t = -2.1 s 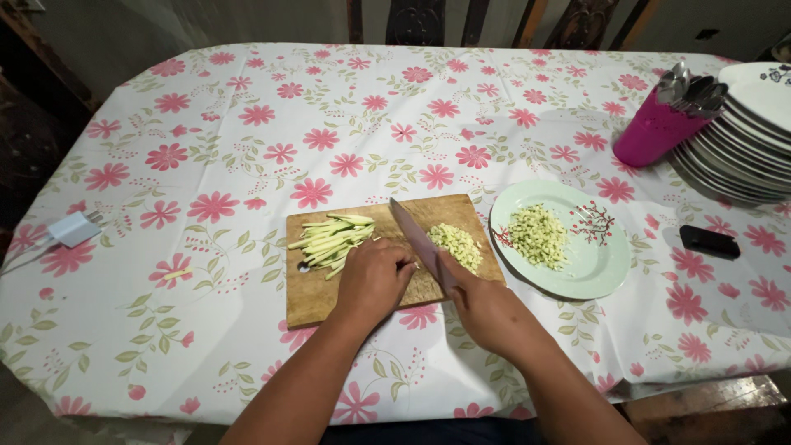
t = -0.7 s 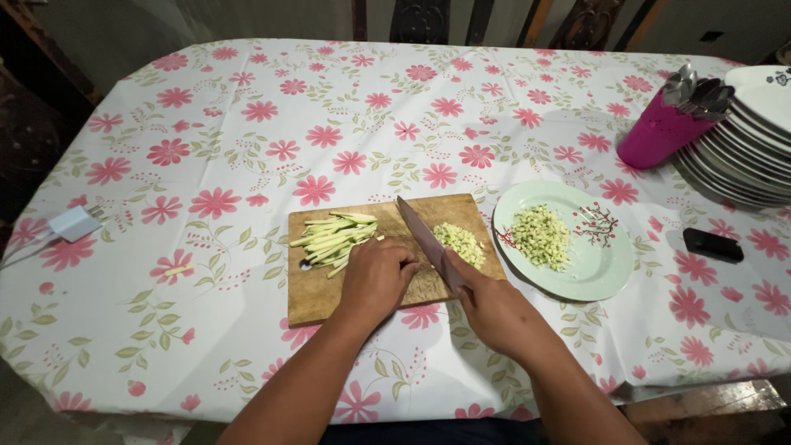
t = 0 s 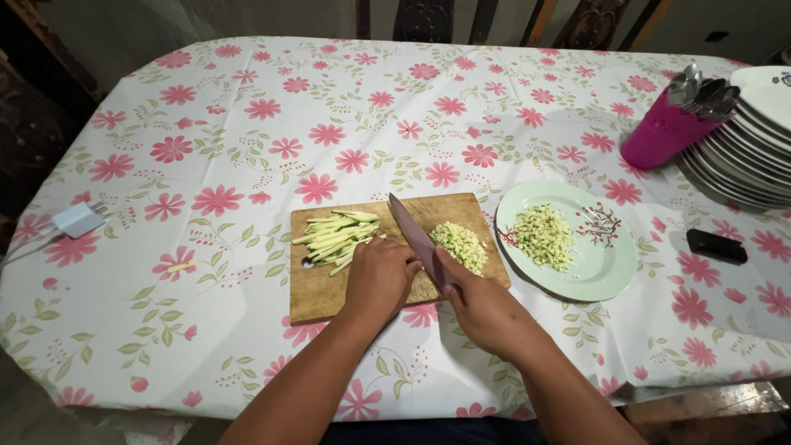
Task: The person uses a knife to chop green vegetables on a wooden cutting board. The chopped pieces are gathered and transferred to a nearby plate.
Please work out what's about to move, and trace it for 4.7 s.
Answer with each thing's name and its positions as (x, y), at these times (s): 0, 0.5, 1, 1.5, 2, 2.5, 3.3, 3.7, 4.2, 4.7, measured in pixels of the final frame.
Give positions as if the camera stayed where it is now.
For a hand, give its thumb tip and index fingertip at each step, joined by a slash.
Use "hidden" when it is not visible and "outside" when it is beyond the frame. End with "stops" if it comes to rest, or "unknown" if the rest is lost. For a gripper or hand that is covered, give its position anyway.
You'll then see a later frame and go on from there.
left hand: (421, 266)/(414, 265) (417, 267)/(412, 264) (414, 268)/(411, 264) (414, 268)/(410, 265) (413, 266)/(409, 264) (415, 267)/(408, 266) (411, 269)/(409, 264) (394, 260)/(392, 253) (411, 269)/(406, 264) (405, 270)/(405, 266)
right hand: (448, 289)/(440, 246) (442, 285)/(433, 243) (452, 290)/(444, 246) (445, 292)/(436, 250) (434, 278)/(428, 239) (452, 284)/(444, 241) (438, 281)/(430, 240) (452, 284)/(444, 242) (446, 293)/(435, 250) (436, 287)/(429, 246)

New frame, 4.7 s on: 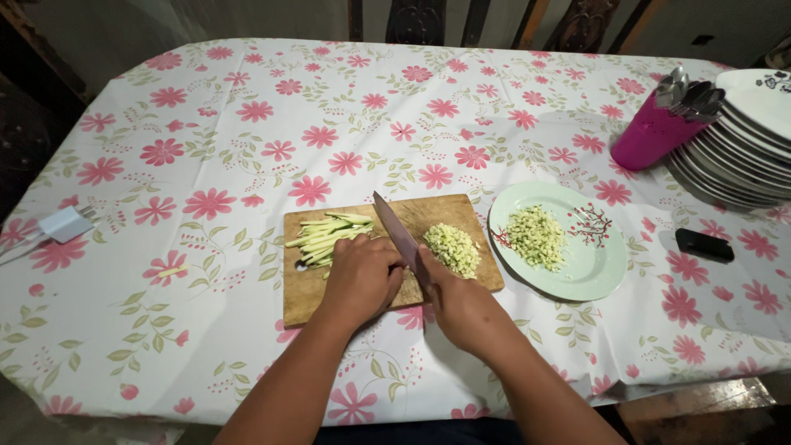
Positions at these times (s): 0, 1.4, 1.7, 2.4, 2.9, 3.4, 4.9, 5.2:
large kitchen knife: (400, 236) (409, 241) (401, 233) (405, 238) (423, 237) (428, 236) (409, 236) (417, 247)
left hand: (400, 271)/(401, 268) (411, 268)/(405, 267) (406, 270)/(402, 268) (368, 266)/(365, 258) (373, 272)/(370, 269) (374, 268)/(367, 269) (410, 270)/(405, 266) (411, 270)/(406, 267)
right hand: (431, 287)/(424, 247) (440, 293)/(433, 252) (428, 290)/(424, 241) (444, 297)/(437, 254) (450, 288)/(445, 244) (456, 288)/(451, 246) (439, 290)/(434, 249) (454, 302)/(445, 258)

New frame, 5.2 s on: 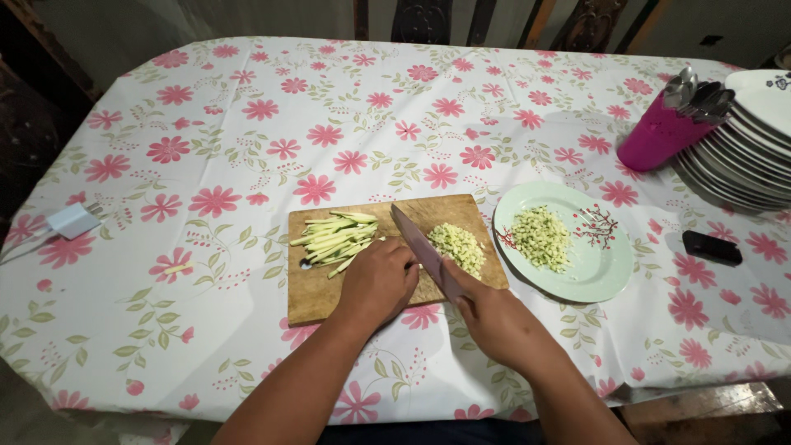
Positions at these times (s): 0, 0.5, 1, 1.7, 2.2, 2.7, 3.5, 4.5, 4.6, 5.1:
large kitchen knife: (423, 247) (418, 245) (419, 243) (416, 241) (410, 231) (422, 240) (411, 233) (410, 231) (410, 232) (421, 246)
right hand: (459, 303)/(450, 258) (454, 298)/(442, 255) (455, 298)/(445, 255) (453, 296)/(444, 254) (439, 283)/(434, 245) (456, 294)/(447, 250) (441, 289)/(435, 247) (439, 283)/(434, 246) (440, 286)/(435, 248) (455, 295)/(444, 251)

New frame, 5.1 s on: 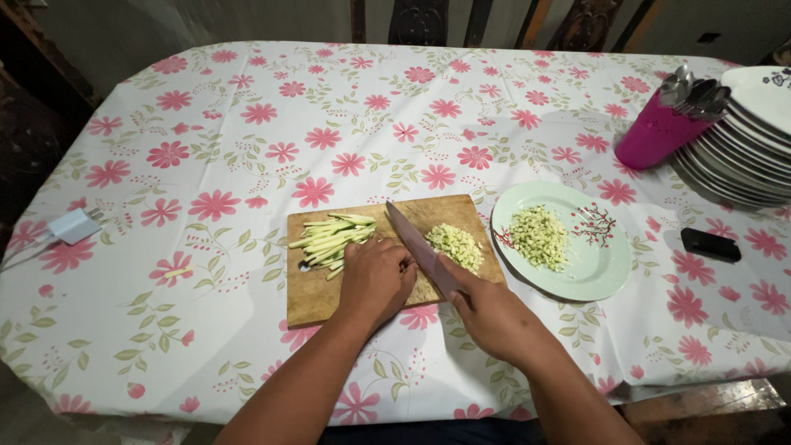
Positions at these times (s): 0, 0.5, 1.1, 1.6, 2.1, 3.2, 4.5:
left hand: (414, 268)/(408, 268) (415, 267)/(407, 267) (367, 244)/(368, 238) (380, 249)/(377, 237) (386, 243)/(380, 237) (416, 272)/(415, 266) (408, 276)/(411, 265)

